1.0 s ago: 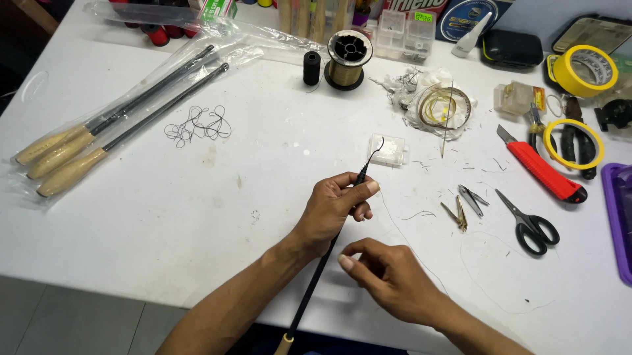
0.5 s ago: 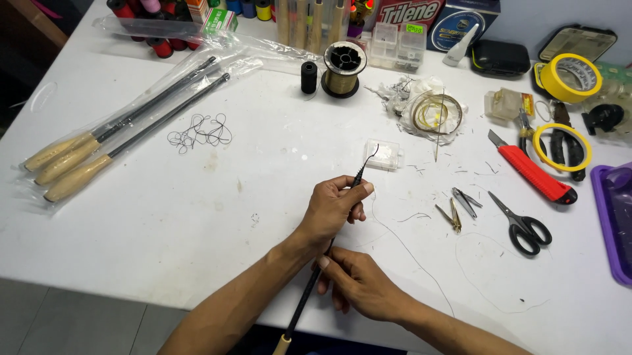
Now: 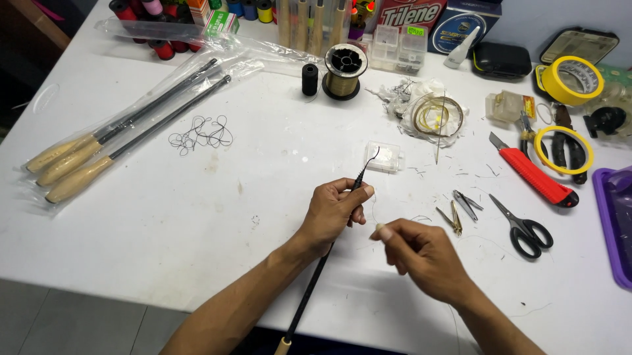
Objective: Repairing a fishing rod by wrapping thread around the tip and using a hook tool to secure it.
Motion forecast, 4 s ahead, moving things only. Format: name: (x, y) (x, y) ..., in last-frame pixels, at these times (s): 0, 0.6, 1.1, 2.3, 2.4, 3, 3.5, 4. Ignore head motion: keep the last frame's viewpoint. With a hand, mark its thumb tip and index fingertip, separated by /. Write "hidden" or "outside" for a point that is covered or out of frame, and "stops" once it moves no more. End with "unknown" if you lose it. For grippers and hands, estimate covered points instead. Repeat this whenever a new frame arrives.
black fishing rod with wooden handle: (319, 268) (320, 269) (320, 269) (338, 270) (334, 266) (317, 233) (306, 262) (332, 217)
long thin dark thread: (454, 318) (416, 260) (416, 260) (391, 258) stops
left hand: (373, 189)/(370, 195) (370, 189)/(370, 192) (370, 189)/(370, 192) (380, 200)/(378, 185) (375, 195)/(370, 179) (251, 150)/(305, 143) (250, 167)/(315, 149) (369, 215)/(381, 146)
right hand: (383, 233)/(371, 243) (405, 211)/(393, 222) (409, 211)/(397, 222) (347, 240)/(350, 254) (343, 234)/(339, 250) (319, 189)/(324, 212) (331, 188)/(342, 201) (385, 152)/(351, 119)

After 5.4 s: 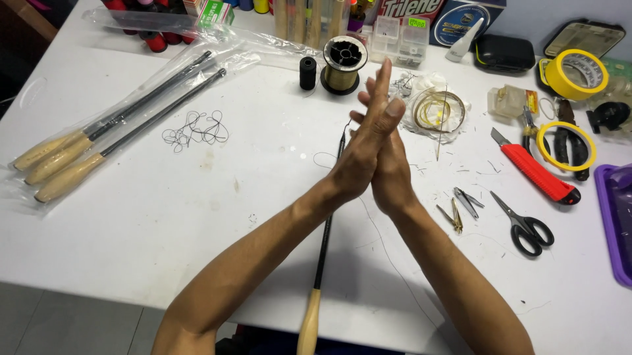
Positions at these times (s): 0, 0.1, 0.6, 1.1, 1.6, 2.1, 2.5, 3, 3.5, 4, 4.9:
left hand: (394, 105)/(385, 59) (412, 129)/(413, 76) (413, 92)/(408, 53) (409, 108)/(446, 112) (406, 102)/(446, 115) (411, 122)/(452, 116) (412, 136)/(449, 123) (415, 158)/(455, 131) (419, 140)/(458, 116) (370, 64)/(437, 66) (375, 68)/(419, 53)
right hand: (399, 103)/(384, 77) (418, 84)/(398, 63) (386, 123)/(372, 115) (388, 149)/(387, 127) (391, 148)/(386, 120) (399, 150)/(394, 117) (410, 156)/(418, 146) (405, 158)/(417, 150) (405, 146)/(418, 137) (399, 155)/(411, 111) (432, 117)/(444, 128)

